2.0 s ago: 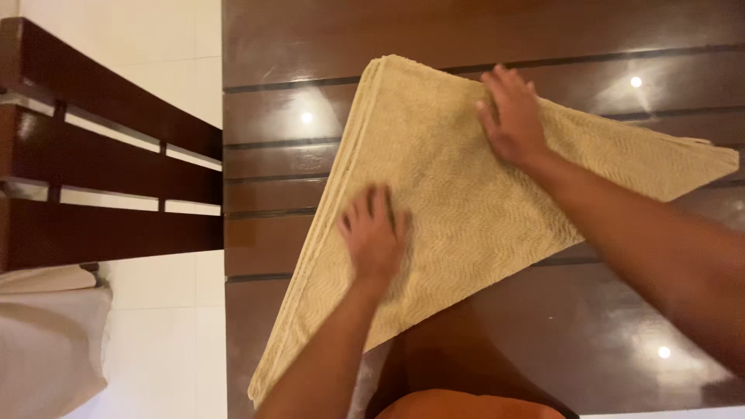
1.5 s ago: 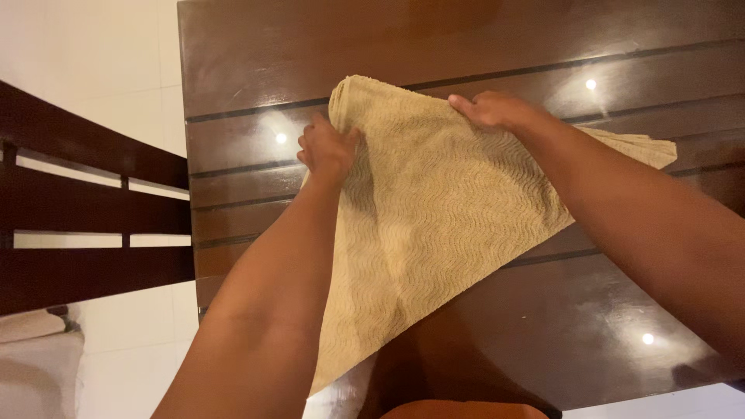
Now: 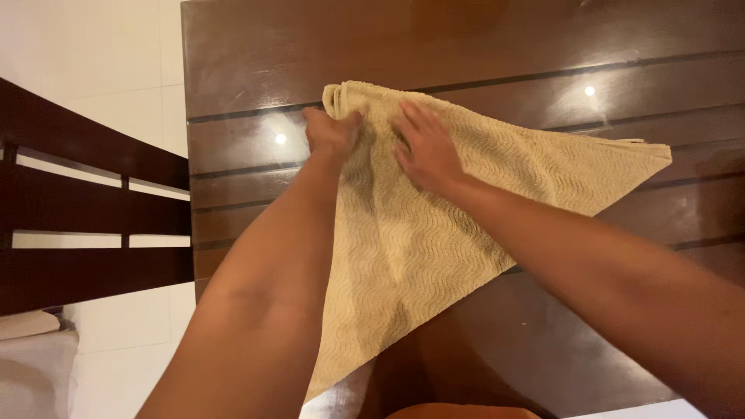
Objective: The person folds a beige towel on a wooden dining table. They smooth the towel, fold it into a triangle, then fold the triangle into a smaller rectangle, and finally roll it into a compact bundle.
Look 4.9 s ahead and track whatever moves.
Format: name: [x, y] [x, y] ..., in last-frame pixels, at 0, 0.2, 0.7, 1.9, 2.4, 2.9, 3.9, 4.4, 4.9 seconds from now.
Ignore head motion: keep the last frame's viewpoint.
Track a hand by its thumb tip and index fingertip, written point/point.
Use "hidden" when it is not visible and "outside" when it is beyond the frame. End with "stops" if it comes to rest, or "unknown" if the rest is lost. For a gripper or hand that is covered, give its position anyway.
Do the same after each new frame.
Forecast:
beige towel: [425, 209] [423, 213] [426, 212] [464, 258] [467, 257] [465, 240] [473, 243] [464, 262] [468, 279]
left hand: [359, 114]/[320, 113] [372, 112]/[347, 104] [369, 124]/[362, 103] [492, 359]/[515, 340] [473, 279]/[467, 252] [463, 269]/[438, 219] [460, 275]/[436, 224] [456, 299]/[431, 243] [517, 353]/[499, 306]
right hand: [394, 148]/[393, 120] [390, 159]/[390, 125] [454, 194]/[450, 183] [512, 302]/[510, 280] [522, 280]/[539, 250] [444, 253]/[444, 218] [530, 149]/[530, 115] [597, 147]/[622, 112] [523, 321]/[502, 295]

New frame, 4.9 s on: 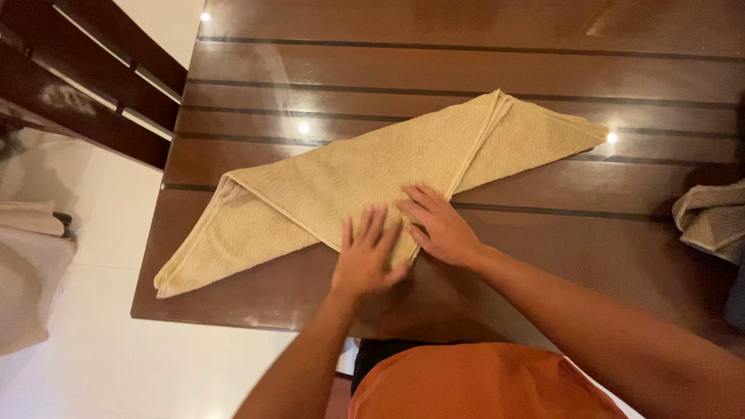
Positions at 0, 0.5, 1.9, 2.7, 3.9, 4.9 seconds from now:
beige towel: [372, 183] [368, 178] [349, 181] [332, 180] [357, 173] [341, 173]
left hand: [407, 261]/[398, 217] [395, 257]/[390, 238] [255, 179]/[253, 177] [297, 203]/[298, 208] [355, 214]/[360, 208] [365, 226]/[362, 216]
right hand: [411, 228]/[398, 203] [419, 224]/[420, 204] [336, 230]/[341, 215] [390, 207]/[401, 202] [451, 103]/[445, 105] [378, 198]/[378, 189]

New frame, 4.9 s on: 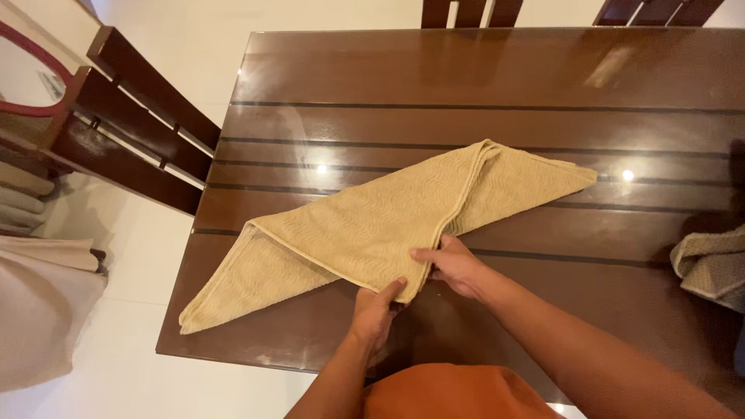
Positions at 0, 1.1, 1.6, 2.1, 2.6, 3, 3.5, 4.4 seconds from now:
beige towel: [378, 225] [374, 219] [375, 217] [370, 216] [378, 216] [389, 213] [365, 216] [324, 227]
left hand: [401, 279]/[397, 267] [286, 224]/[263, 214] [264, 223]/[254, 227] [269, 251]/[238, 236] [346, 280]/[347, 229] [314, 271]/[335, 236] [325, 280]/[328, 231] [352, 209]/[358, 215]
right hand: [414, 251]/[413, 241] [433, 213]/[449, 216] [434, 190]/[454, 180] [435, 175]/[440, 177] [491, 156]/[477, 155] [553, 169]/[547, 163] [527, 162]/[531, 162] [409, 223]/[396, 184]

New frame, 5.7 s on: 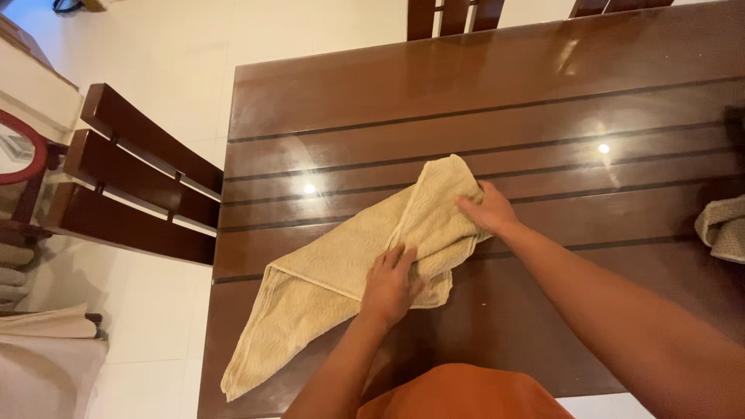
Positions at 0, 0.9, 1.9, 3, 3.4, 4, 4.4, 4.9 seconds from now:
beige towel: [363, 258] [372, 266] [395, 229] [401, 236] [398, 231] [399, 232] [398, 232] [388, 231]
left hand: [422, 279]/[412, 248] [309, 275]/[310, 265] [313, 263]/[298, 254] [254, 201]/[257, 190] [288, 202]/[279, 207] [308, 216]/[287, 189] [379, 257]/[365, 222] [332, 247]/[293, 234]
right hand: [458, 202]/[480, 185] [462, 198]/[460, 182] [533, 255]/[530, 248] [466, 261]/[477, 229] [466, 255]/[478, 225] [470, 257]/[482, 226] [479, 261]/[489, 227] [496, 254]/[514, 229]

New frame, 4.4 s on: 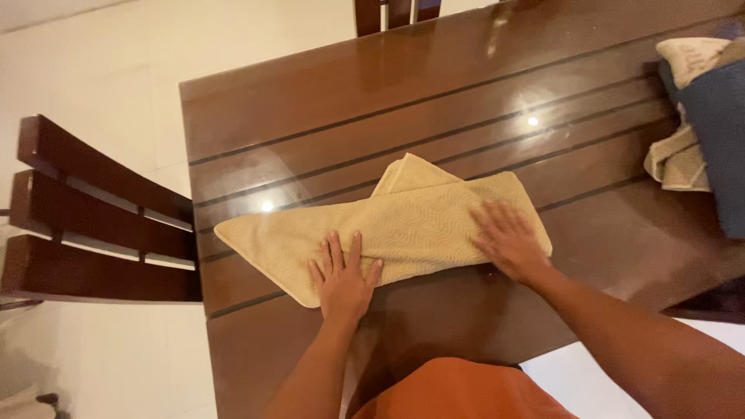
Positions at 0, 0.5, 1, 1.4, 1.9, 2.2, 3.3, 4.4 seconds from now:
left hand: [379, 263]/[355, 231] [327, 265]/[281, 262] [298, 275]/[286, 278] [297, 279]/[290, 282] [282, 292]/[283, 286] [353, 260]/[339, 237] [367, 260]/[340, 233] [493, 263]/[494, 276]
right hand: [473, 242]/[474, 208] [486, 232]/[497, 205] [380, 269]/[371, 246] [372, 252]/[364, 242] [378, 257]/[369, 241] [379, 261]/[371, 236] [487, 231]/[488, 205] [492, 207]/[489, 216]

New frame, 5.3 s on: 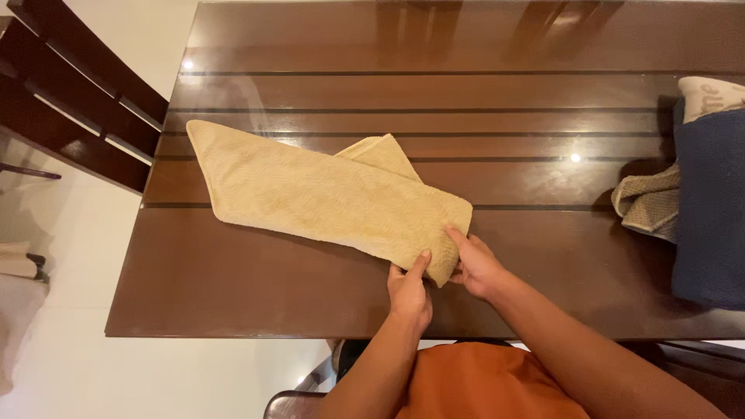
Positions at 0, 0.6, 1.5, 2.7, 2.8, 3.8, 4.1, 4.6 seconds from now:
beige towel: [338, 196] [337, 191] [324, 193] [334, 184] [339, 185] [325, 191] [325, 203] [335, 236]
left hand: [426, 252]/[414, 241] [437, 258]/[398, 249] [426, 258]/[400, 254] [457, 263]/[433, 233] [457, 270]/[432, 234] [429, 248]/[424, 201] [400, 235]/[414, 187] [367, 240]/[378, 165]
right hand: [450, 228]/[443, 232] [452, 226]/[445, 225] [408, 236]/[432, 225] [464, 241]/[447, 225] [464, 245]/[447, 227] [441, 206]/[430, 198] [420, 176]/[403, 173] [394, 183]/[385, 188]

